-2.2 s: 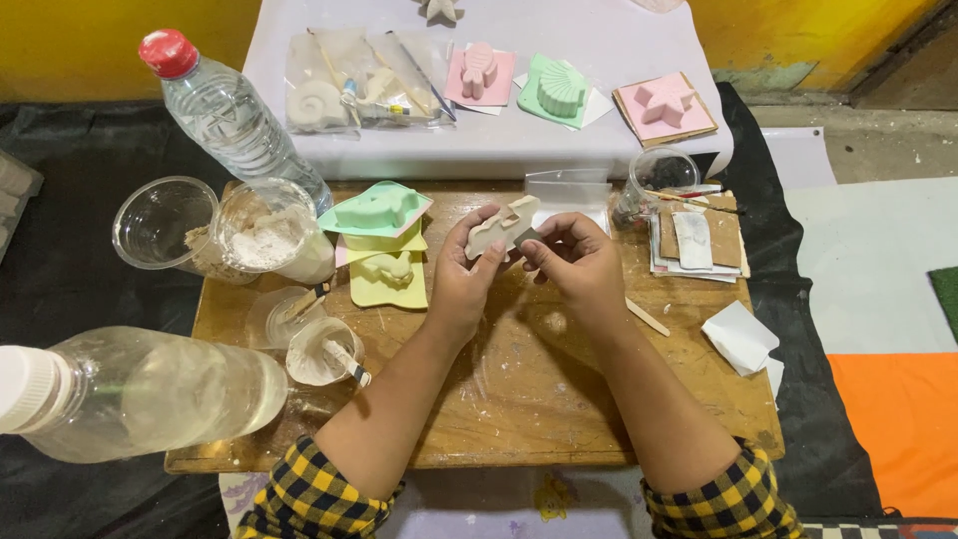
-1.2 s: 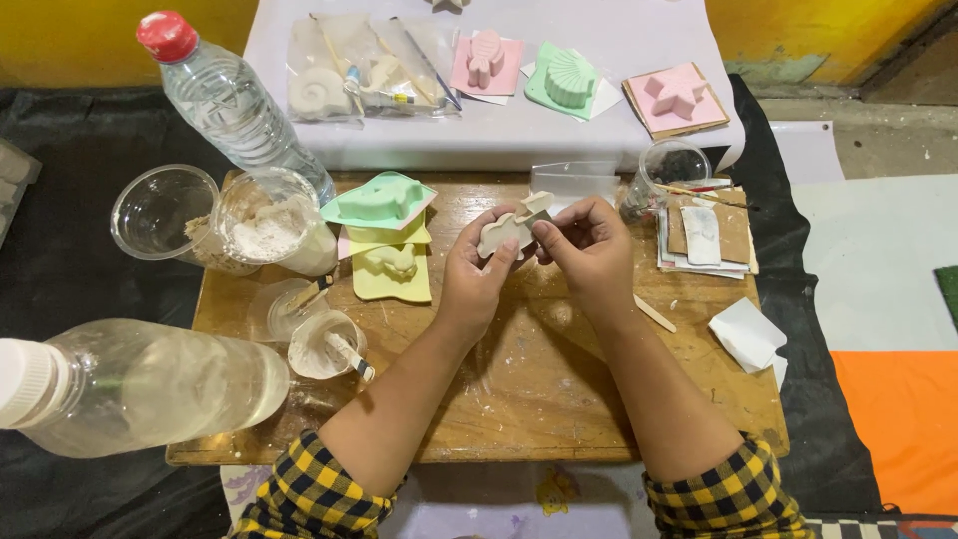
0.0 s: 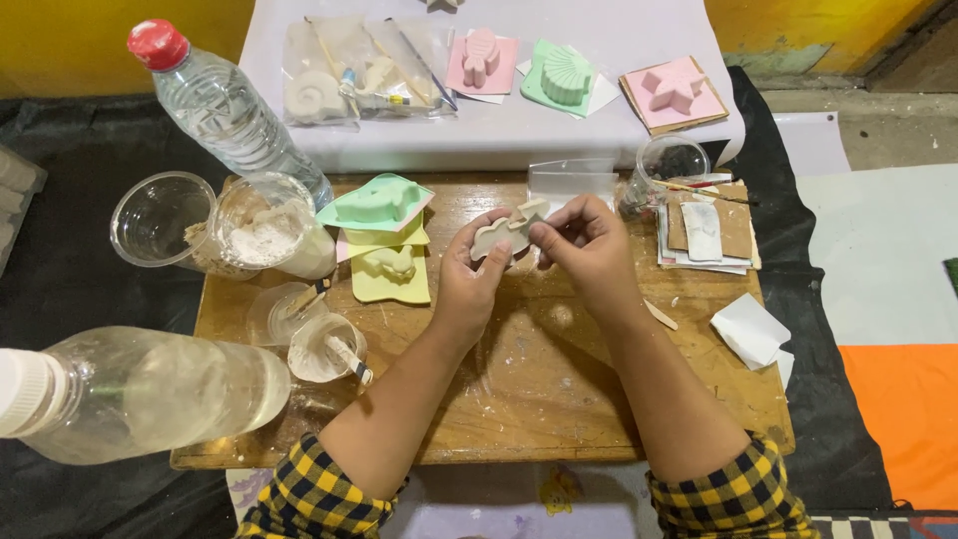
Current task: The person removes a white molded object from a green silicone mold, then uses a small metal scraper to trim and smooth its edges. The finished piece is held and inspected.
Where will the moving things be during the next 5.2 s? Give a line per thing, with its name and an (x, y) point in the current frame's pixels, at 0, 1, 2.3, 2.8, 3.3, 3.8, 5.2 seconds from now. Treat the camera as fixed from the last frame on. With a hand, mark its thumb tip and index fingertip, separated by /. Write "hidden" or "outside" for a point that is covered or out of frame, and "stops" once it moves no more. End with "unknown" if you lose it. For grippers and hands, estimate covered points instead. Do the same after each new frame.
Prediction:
small flat gray scraper: (534, 226) (532, 240) (535, 232) (526, 245) (538, 228) (562, 233) (575, 227)
right hand: (529, 234)/(547, 230) (531, 242)/(548, 240) (532, 238)/(550, 236) (523, 246)/(544, 244) (534, 234)/(553, 235) (571, 223)/(558, 197) (570, 209)/(580, 204)

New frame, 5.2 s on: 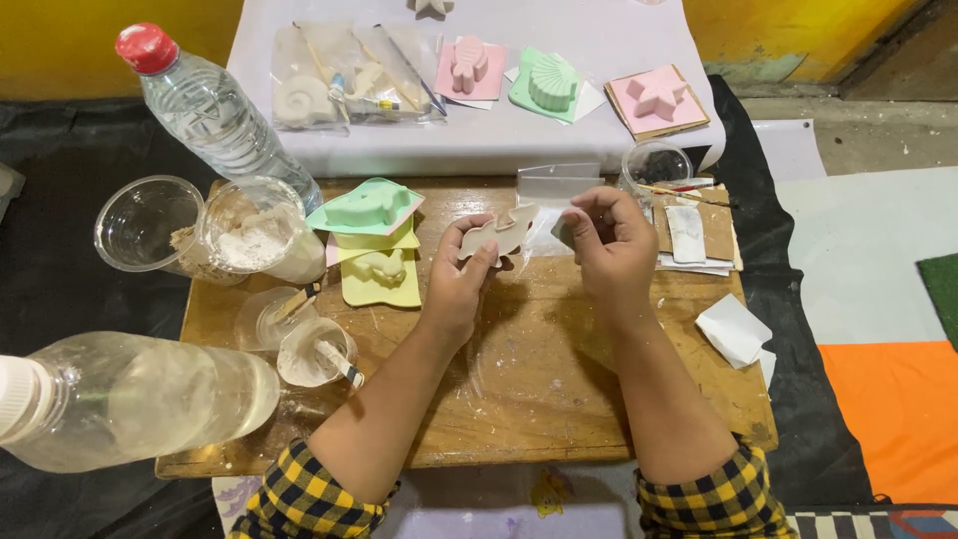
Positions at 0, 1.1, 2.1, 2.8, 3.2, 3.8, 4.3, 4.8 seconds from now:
small flat gray scraper: (564, 229) (532, 238) (532, 235) (533, 234) (536, 229) (535, 236) (579, 206) (559, 227)
left hand: (490, 247)/(483, 223) (501, 251)/(487, 225) (505, 254)/(488, 223) (507, 260)/(485, 220) (509, 261)/(486, 223) (501, 255)/(479, 222) (496, 250)/(477, 230) (499, 245)/(478, 222)
right hand: (560, 211)/(569, 206) (536, 236)/(554, 237) (539, 233)/(559, 236) (530, 234)/(556, 241) (534, 235)/(559, 241) (532, 234)/(557, 240) (585, 204)/(588, 199) (557, 228)/(558, 220)

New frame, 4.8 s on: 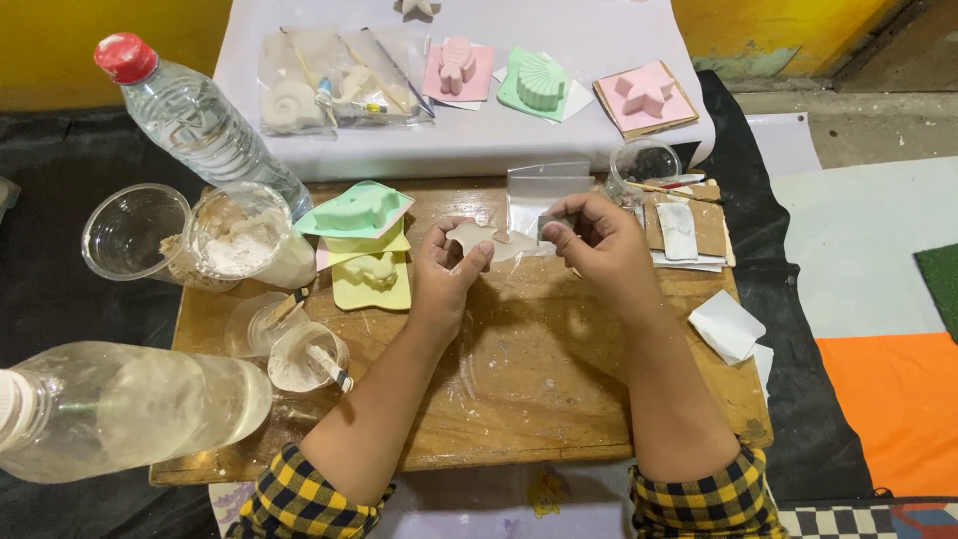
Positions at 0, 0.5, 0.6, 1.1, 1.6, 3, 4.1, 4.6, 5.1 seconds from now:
small flat gray scraper: (548, 226) (536, 250) (537, 248) (527, 261) (533, 262) (523, 252) (524, 252) (530, 260) (523, 250)
left hand: (489, 245)/(468, 222) (497, 259)/(474, 211) (499, 260)/(475, 207) (500, 263)/(473, 205) (509, 261)/(484, 206) (508, 255)/(499, 216) (508, 256)/(494, 213) (509, 257)/(492, 209) (515, 260)/(498, 217)
right hand: (546, 227)/(547, 219) (522, 256)/(527, 246) (524, 252)/(527, 243) (524, 254)/(530, 245) (535, 258)/(541, 254) (523, 252)/(533, 250) (526, 254)/(537, 251) (533, 257)/(542, 254) (526, 253)/(536, 251)

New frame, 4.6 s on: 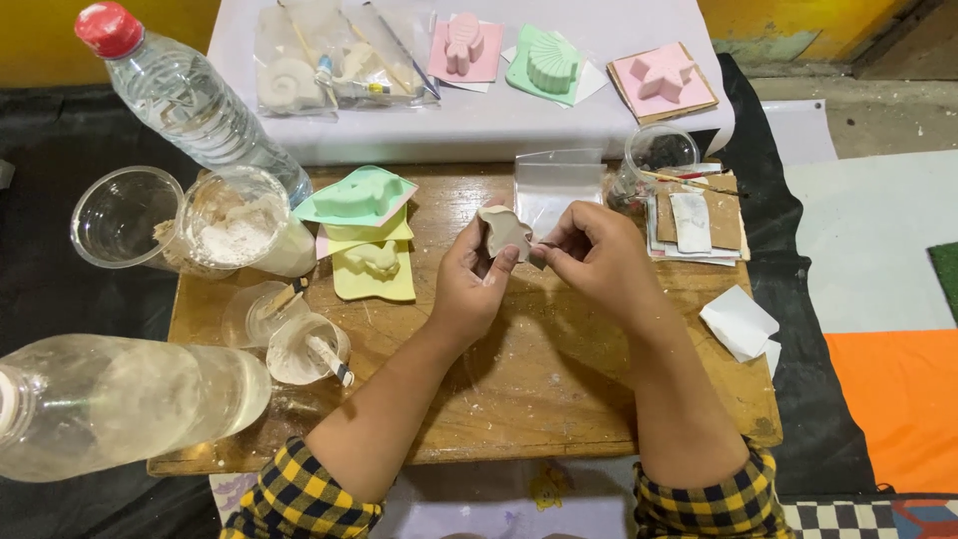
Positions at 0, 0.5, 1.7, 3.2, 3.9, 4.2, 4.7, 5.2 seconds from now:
small flat gray scraper: (537, 253) (531, 243) (548, 251) (549, 230) (538, 246) (537, 247) (543, 257) hidden
left hand: (517, 249)/(499, 199) (522, 253)/(505, 207) (512, 247)/(501, 202) (512, 246)/(507, 211) (513, 250)/(497, 210) (506, 246)/(498, 209) (493, 240)/(487, 208) (480, 234)/(475, 206)
right hand: (541, 250)/(551, 247) (533, 246)/(544, 244) (549, 248)/(566, 241) (547, 227)/(561, 222) (537, 241)/(548, 235) (539, 240)/(551, 238) (545, 254)/(555, 249) (555, 231)/(506, 217)

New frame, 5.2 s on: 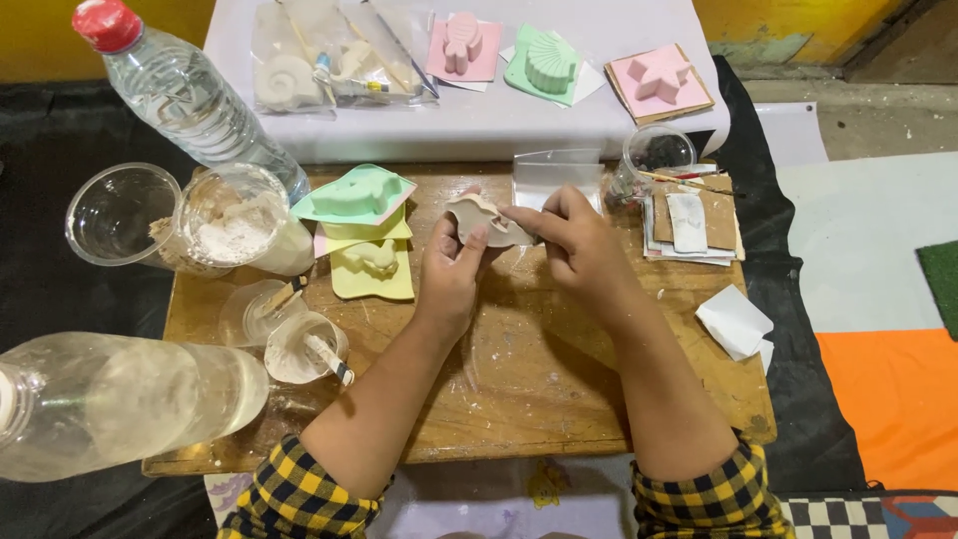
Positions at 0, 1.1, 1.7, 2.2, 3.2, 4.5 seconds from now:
white molded plaster figure: (488, 223) (498, 232) (509, 239) (514, 245) stops
small flat gray scraper: hidden (530, 235) (523, 251) (525, 248) (523, 256) (520, 244)
left hand: (480, 231)/(475, 203) (494, 240)/(486, 206) (507, 241)/(503, 210) (510, 243)/(509, 211) (510, 245)/(513, 218) (512, 250)/(509, 224)
right hand: (555, 228)/(507, 214) (543, 236)/(540, 227) (526, 243)/(541, 243) (524, 237)/(539, 241) (528, 245)/(541, 248) (521, 248)/(534, 251)

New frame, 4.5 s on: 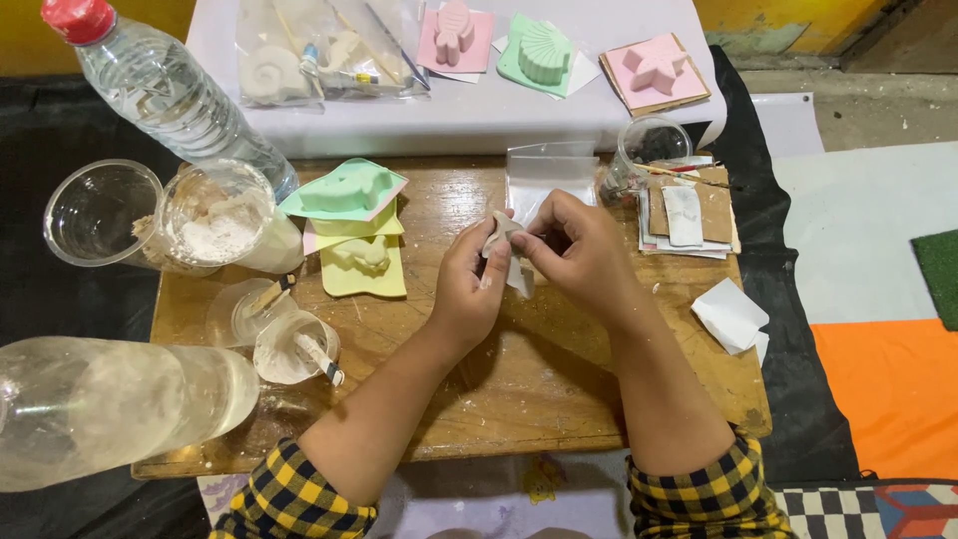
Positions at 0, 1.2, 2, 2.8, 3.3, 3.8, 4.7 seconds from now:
white molded plaster figure: (507, 244) (512, 255) (523, 264) (532, 279) stops
small flat gray scraper: (513, 240) (520, 244) (532, 243) (536, 262) stops
left hand: (505, 246)/(503, 219) (501, 248)/(506, 223) (520, 257)/(523, 228) (526, 267)/(531, 244) (528, 268)/(534, 243) (533, 276)/(540, 250) (531, 268)/(538, 243)
right hand: (515, 244)/(528, 246) (523, 242)/(535, 246) (535, 239)/(551, 239) (543, 256)/(552, 255) stops

